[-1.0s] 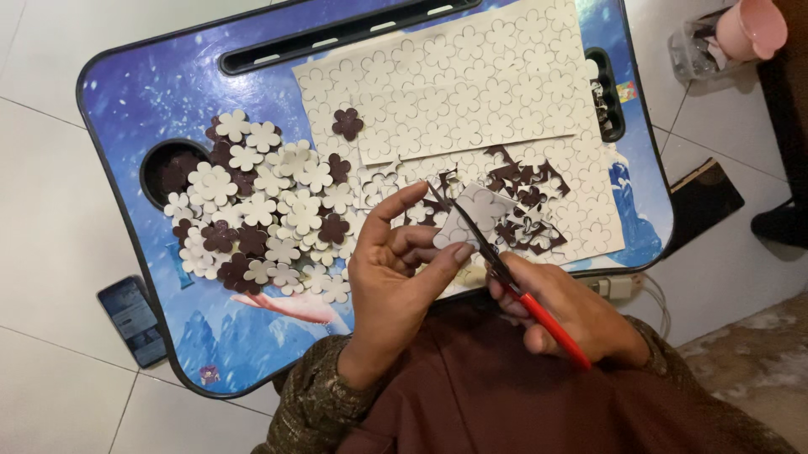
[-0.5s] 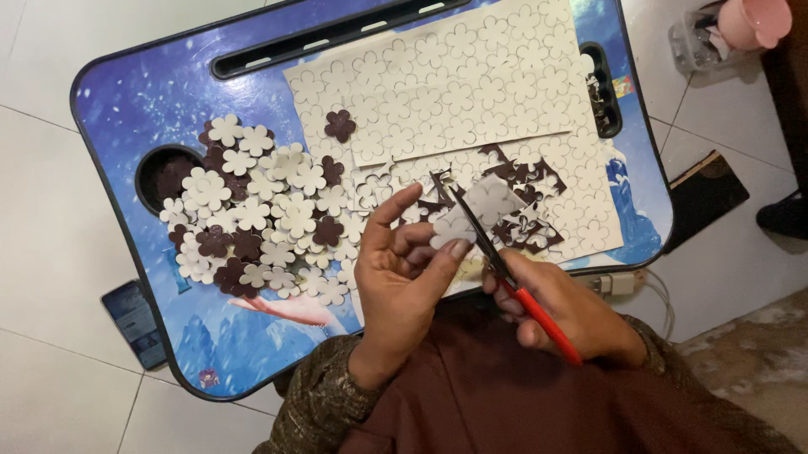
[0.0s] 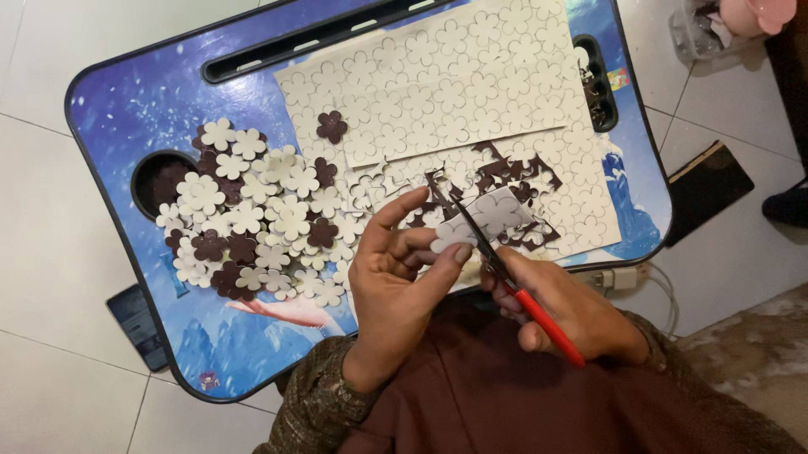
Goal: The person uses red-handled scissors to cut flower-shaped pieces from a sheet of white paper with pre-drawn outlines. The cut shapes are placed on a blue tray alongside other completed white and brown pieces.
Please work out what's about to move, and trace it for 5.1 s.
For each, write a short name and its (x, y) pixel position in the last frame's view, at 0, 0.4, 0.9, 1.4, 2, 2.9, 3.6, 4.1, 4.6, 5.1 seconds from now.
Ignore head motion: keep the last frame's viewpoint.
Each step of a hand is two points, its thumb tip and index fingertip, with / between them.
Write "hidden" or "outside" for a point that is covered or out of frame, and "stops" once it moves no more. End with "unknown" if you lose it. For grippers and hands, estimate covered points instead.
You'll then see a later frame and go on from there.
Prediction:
small white paper piece with flower outlines: (481, 221) (484, 230) (478, 243) (479, 215) (475, 213) (486, 228) (486, 233) (471, 245) (481, 244) (474, 248)
left hand: (458, 254)/(422, 195) (448, 250)/(407, 190) (434, 242)/(390, 185) (469, 254)/(444, 209) (459, 248)/(457, 242) (478, 257)/(462, 228) (458, 256)/(433, 212) (433, 240)/(406, 203) (465, 257)/(428, 201) (451, 251)/(396, 184)
right hand: (525, 339)/(483, 280) (530, 339)/(500, 301) (529, 348)/(514, 315) (526, 340)/(479, 279) (536, 332)/(468, 256) (535, 335)/(476, 234) (541, 337)/(493, 295) (533, 339)/(512, 307) (536, 343)/(474, 262) (535, 345)/(500, 305)

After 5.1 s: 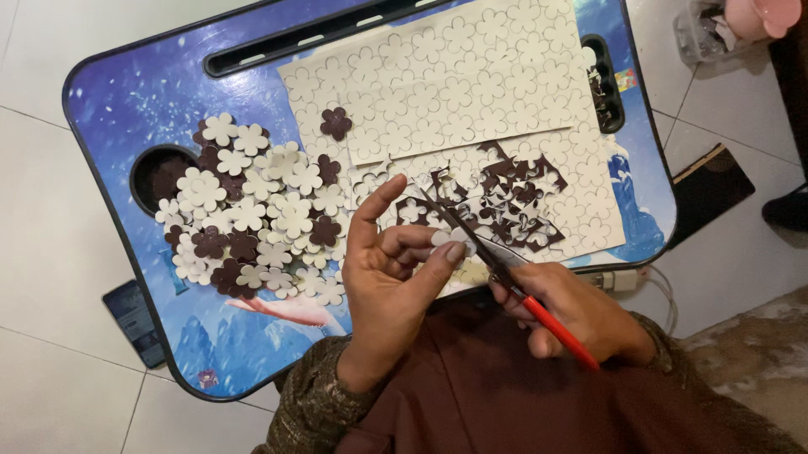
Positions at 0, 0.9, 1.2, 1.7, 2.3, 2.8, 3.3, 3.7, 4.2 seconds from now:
small white paper piece with flower outlines: (477, 248) (465, 242) (462, 240) (462, 239) (492, 236) (497, 229) (497, 227) (502, 238) (491, 246)
left hand: (454, 251)/(399, 183) (455, 253)/(406, 183) (452, 254)/(397, 180) (445, 247)/(385, 171) (469, 254)/(439, 198) (484, 260)/(462, 214) (482, 252)/(454, 210) (485, 259)/(460, 212) (472, 261)/(448, 210)
right hand: (537, 347)/(501, 305) (530, 347)/(491, 291) (536, 344)/(498, 298) (536, 350)/(513, 309) (548, 337)/(468, 255) (529, 339)/(462, 256) (525, 337)/(471, 242) (541, 339)/(471, 246) (544, 337)/(479, 264)

